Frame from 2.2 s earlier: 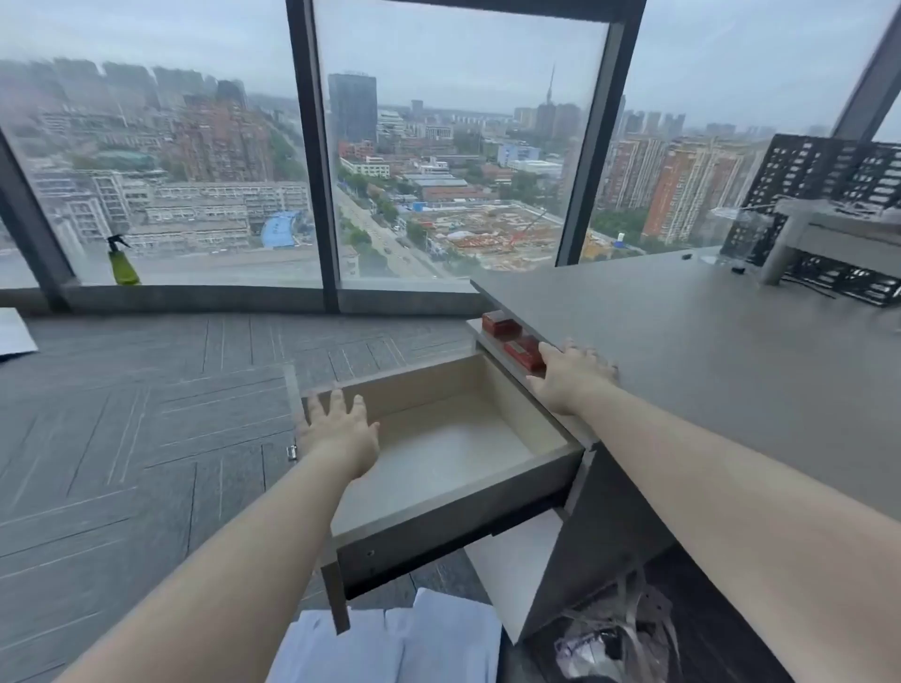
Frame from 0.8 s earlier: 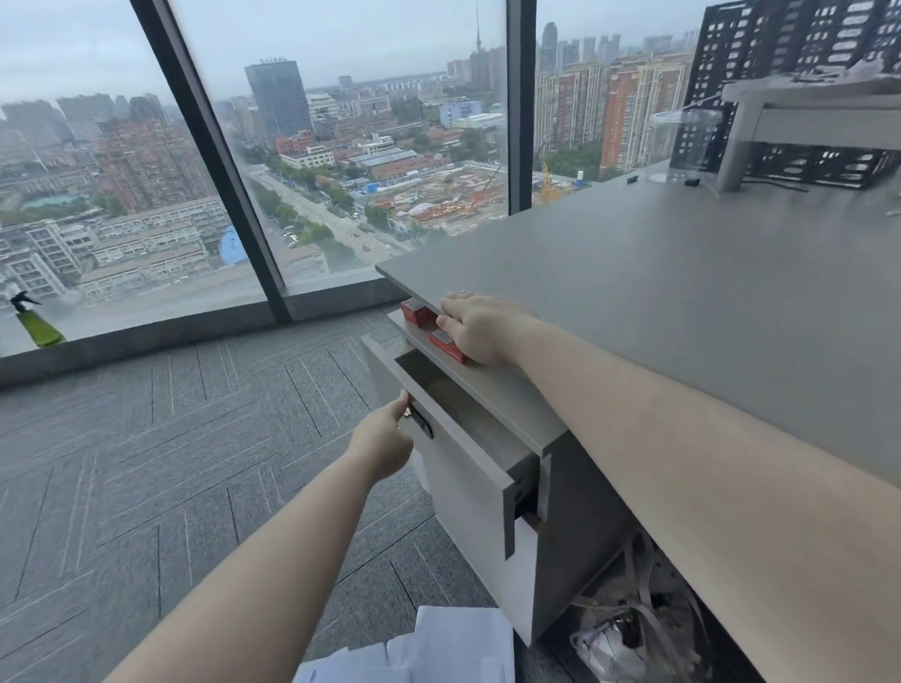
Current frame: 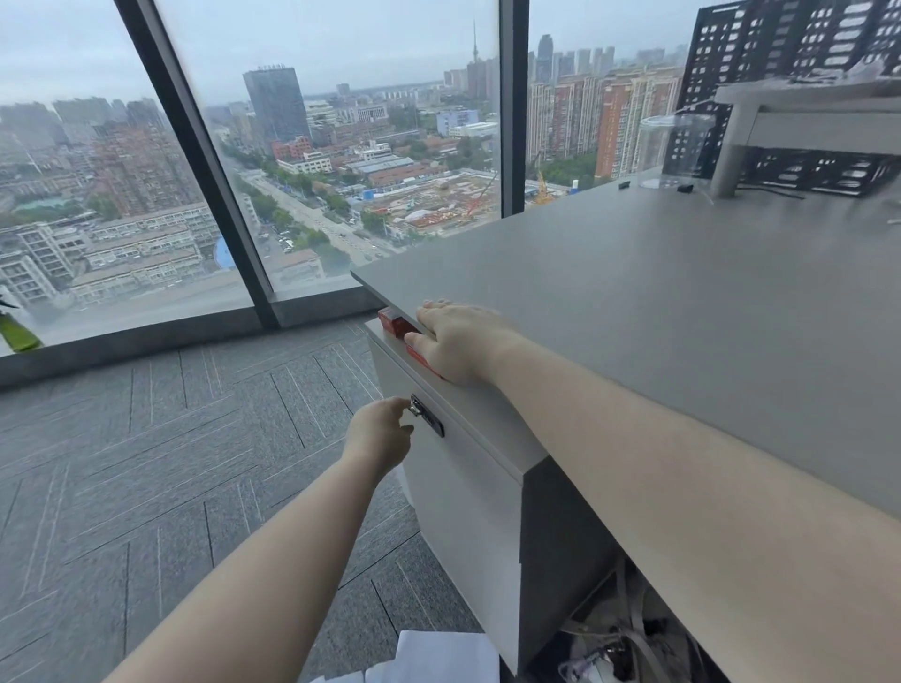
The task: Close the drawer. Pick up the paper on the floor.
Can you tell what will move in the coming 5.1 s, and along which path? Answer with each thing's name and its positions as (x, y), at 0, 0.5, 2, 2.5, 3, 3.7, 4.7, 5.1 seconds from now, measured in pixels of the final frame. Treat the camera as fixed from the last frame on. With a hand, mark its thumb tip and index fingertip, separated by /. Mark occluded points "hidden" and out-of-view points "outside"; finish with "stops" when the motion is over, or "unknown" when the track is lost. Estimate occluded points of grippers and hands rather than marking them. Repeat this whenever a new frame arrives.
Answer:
stack of white paper sheets: (429, 663) (429, 663) (429, 663) (429, 663) (429, 663) outside outside outside
left hand: (404, 422)/(405, 398) (402, 411)/(404, 419) (368, 404)/(362, 408) (284, 612)/(277, 605) outside outside outside outside
right hand: (407, 332)/(419, 319) (404, 334)/(417, 321) (403, 366)/(419, 367) (355, 596)/(369, 575) outside/(428, 676) outside outside outside

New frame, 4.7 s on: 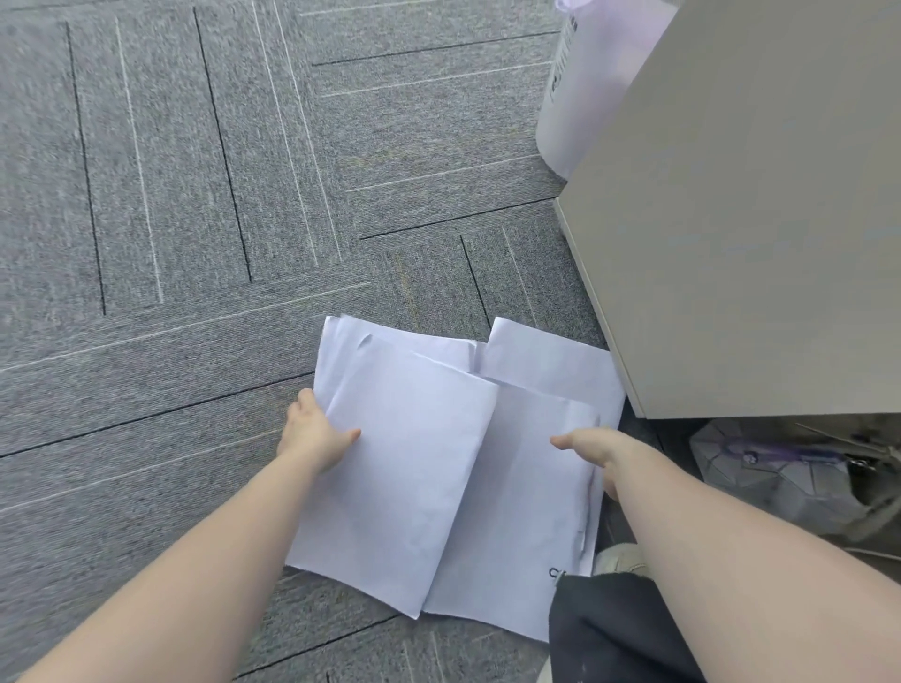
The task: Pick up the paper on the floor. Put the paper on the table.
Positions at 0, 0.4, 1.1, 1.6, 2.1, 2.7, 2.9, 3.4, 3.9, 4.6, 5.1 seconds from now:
stack of white paper sheets: (453, 472) (467, 473) (441, 440) (461, 198) hidden hidden hidden hidden hidden hidden hidden
left hand: (357, 431)/(311, 401) (364, 423)/(356, 419) (322, 402)/(338, 380) (306, 162)/(312, 127) unknown
right hand: (551, 439)/(596, 440) (561, 446)/(610, 447) (551, 412)/(538, 393) (616, 178)/(607, 147) unknown

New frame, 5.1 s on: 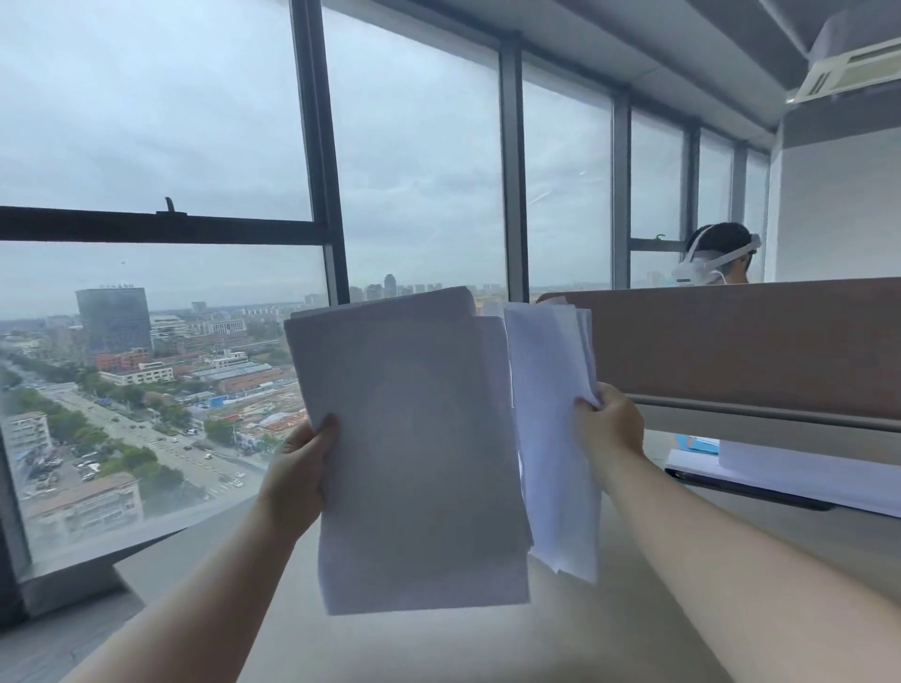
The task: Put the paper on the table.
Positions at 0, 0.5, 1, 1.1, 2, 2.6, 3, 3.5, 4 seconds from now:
stack of white paper sheets: (439, 451) (439, 432) (442, 432) (442, 433) (482, 455) (493, 451) (495, 431) (498, 461) (475, 519)
left hand: (340, 419)/(355, 414) (351, 404)/(367, 404) (363, 409)/(375, 406) (369, 412)/(378, 412) (446, 423)/(421, 406) (449, 427)/(432, 410) (444, 365)/(448, 366) (441, 454)/(433, 470) (414, 499)/(406, 498)
right hand: (581, 404)/(565, 393) (597, 402)/(582, 386) (502, 405)/(497, 396) (499, 407)/(495, 401) (519, 416)/(499, 419) (541, 391)/(520, 386) (509, 382)/(515, 365) (532, 485)/(526, 484) (501, 514)/(500, 518)

